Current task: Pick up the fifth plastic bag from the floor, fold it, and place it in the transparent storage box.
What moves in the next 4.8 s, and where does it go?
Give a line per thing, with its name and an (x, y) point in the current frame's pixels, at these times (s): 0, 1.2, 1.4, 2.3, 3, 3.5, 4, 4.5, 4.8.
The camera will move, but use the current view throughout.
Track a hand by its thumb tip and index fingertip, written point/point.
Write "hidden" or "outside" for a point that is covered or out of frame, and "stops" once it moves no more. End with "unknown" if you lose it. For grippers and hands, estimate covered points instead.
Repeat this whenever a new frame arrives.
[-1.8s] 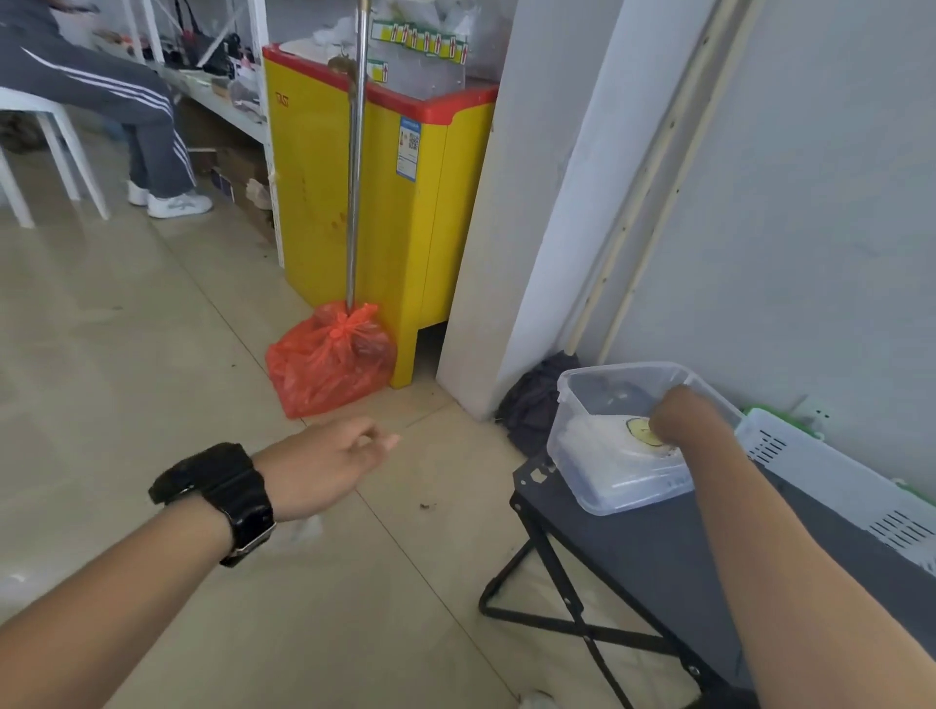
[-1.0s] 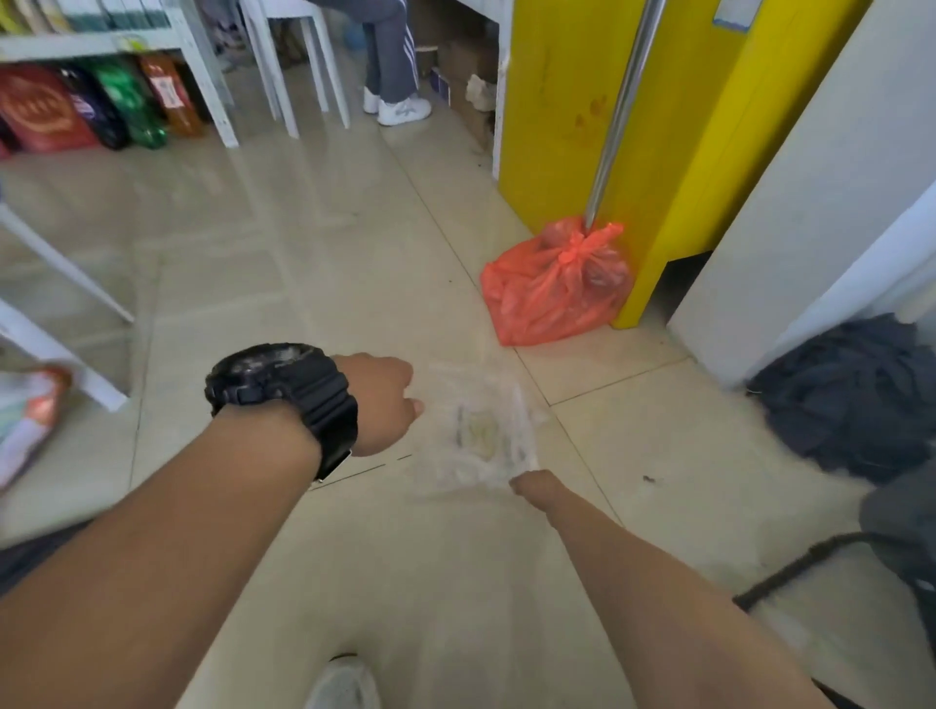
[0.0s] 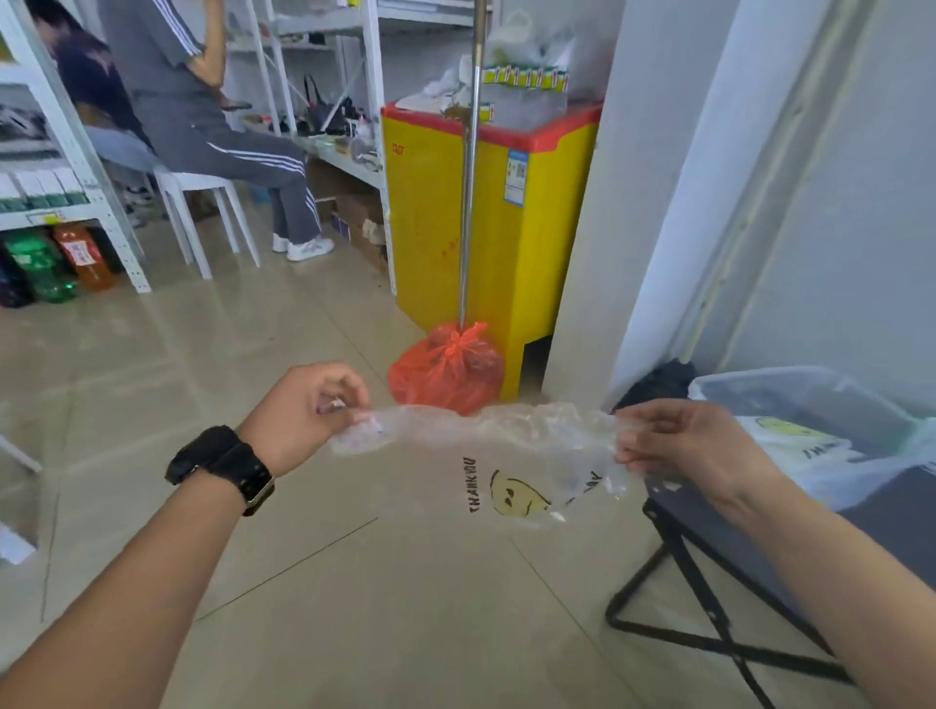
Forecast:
clear smiley-face plastic bag: (490, 465) (632, 470) (593, 465) (588, 485) (517, 438) (568, 410) (524, 409) (540, 437) (545, 388)
left hand: (365, 419)/(370, 412) (555, 421)/(549, 370) (505, 390)/(513, 387) (546, 397)/(548, 398) (448, 354)/(446, 356) (426, 374)/(439, 373) (429, 388)/(440, 384) (384, 435)/(435, 405) (413, 398)/(418, 408)
right hand: (622, 441)/(617, 421) (551, 416)/(552, 416) (555, 424)/(572, 376) (545, 422)/(551, 441) (562, 485)/(560, 416) (610, 358)/(602, 378) (602, 414)/(606, 397) (639, 433)/(601, 402) (621, 410)/(604, 419)

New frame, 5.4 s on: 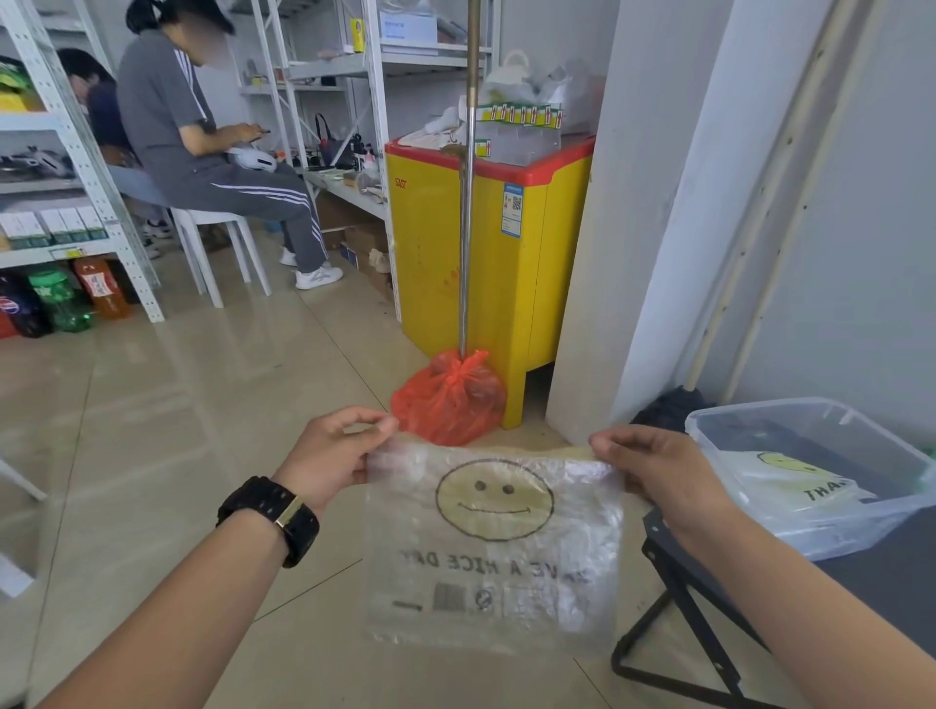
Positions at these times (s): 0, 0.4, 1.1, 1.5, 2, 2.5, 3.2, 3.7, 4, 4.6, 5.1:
clear smiley-face plastic bag: (494, 538) (489, 511) (522, 533) (515, 576) (492, 505) (450, 450) (455, 502) (522, 556) (500, 534) (508, 495) (523, 462)
left hand: (395, 426)/(399, 424) (391, 444)/(391, 449) (495, 467)/(480, 490) (495, 455)/(497, 464) (446, 412)/(448, 414) (379, 375)/(381, 385) (433, 407)/(431, 412) (489, 473)/(472, 458) (471, 445)/(463, 437) (472, 408)/(472, 419) (500, 440)/(492, 411)
right hand: (588, 447)/(588, 445) (598, 450)/(597, 465) (593, 420)/(603, 396) (491, 502)/(498, 470) (581, 471)/(545, 442) (606, 434)/(601, 438) (581, 448)/(565, 432) (529, 477)/(536, 483) (540, 473)/(538, 459) (544, 470)/(535, 456) (553, 472)/(543, 452)

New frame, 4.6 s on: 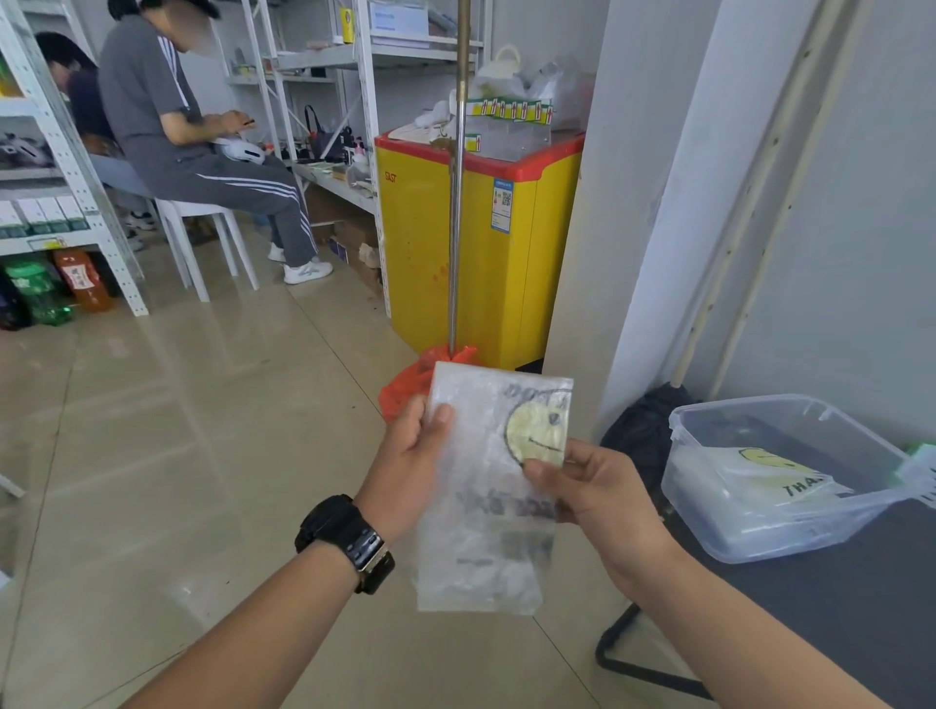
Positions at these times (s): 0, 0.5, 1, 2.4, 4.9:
clear smiley-face plastic bag: (491, 490) (507, 457) (487, 430) (513, 425) (538, 498)
left hand: (456, 403)/(457, 415) (484, 435)/(477, 406) (448, 427)/(458, 398) (480, 415)/(468, 416) (497, 405)/(576, 385)
right hand: (528, 466)/(519, 451) (537, 467)/(527, 447) (535, 457)/(528, 457) (550, 440)/(533, 451) (550, 382)/(537, 348)

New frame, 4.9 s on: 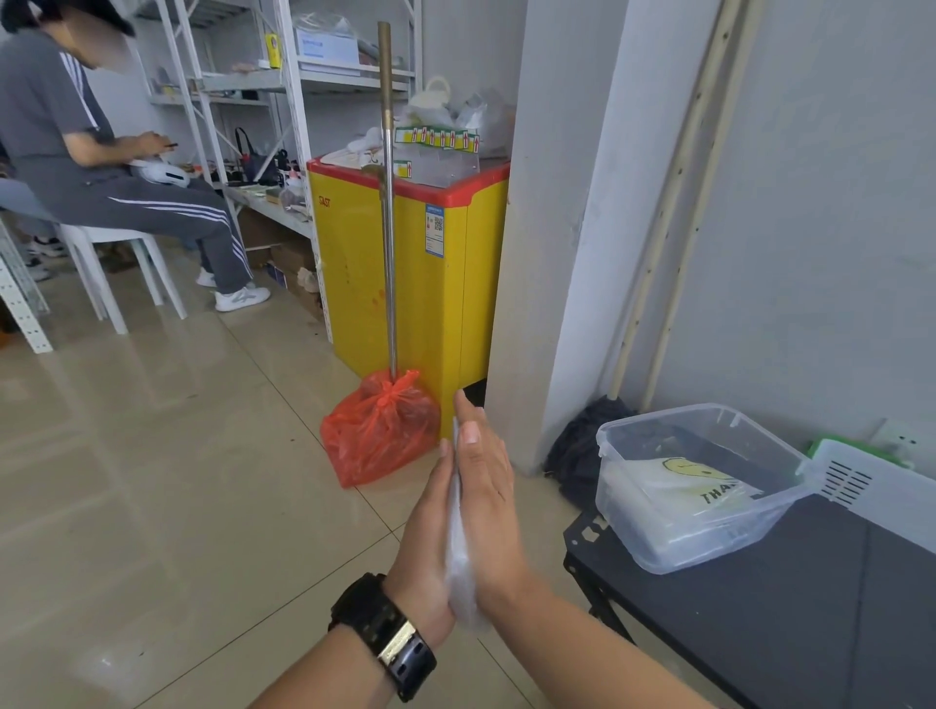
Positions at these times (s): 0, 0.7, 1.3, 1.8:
clear smiley-face plastic bag: (459, 534) (475, 455) (470, 440) (673, 469)
left hand: (417, 438)/(495, 412) (456, 448)/(462, 432) (421, 429)/(425, 416) (387, 430)/(407, 431)
right hand: (463, 413)/(453, 377) (531, 421)/(528, 426) (536, 438)/(536, 433) (749, 461)/(724, 453)

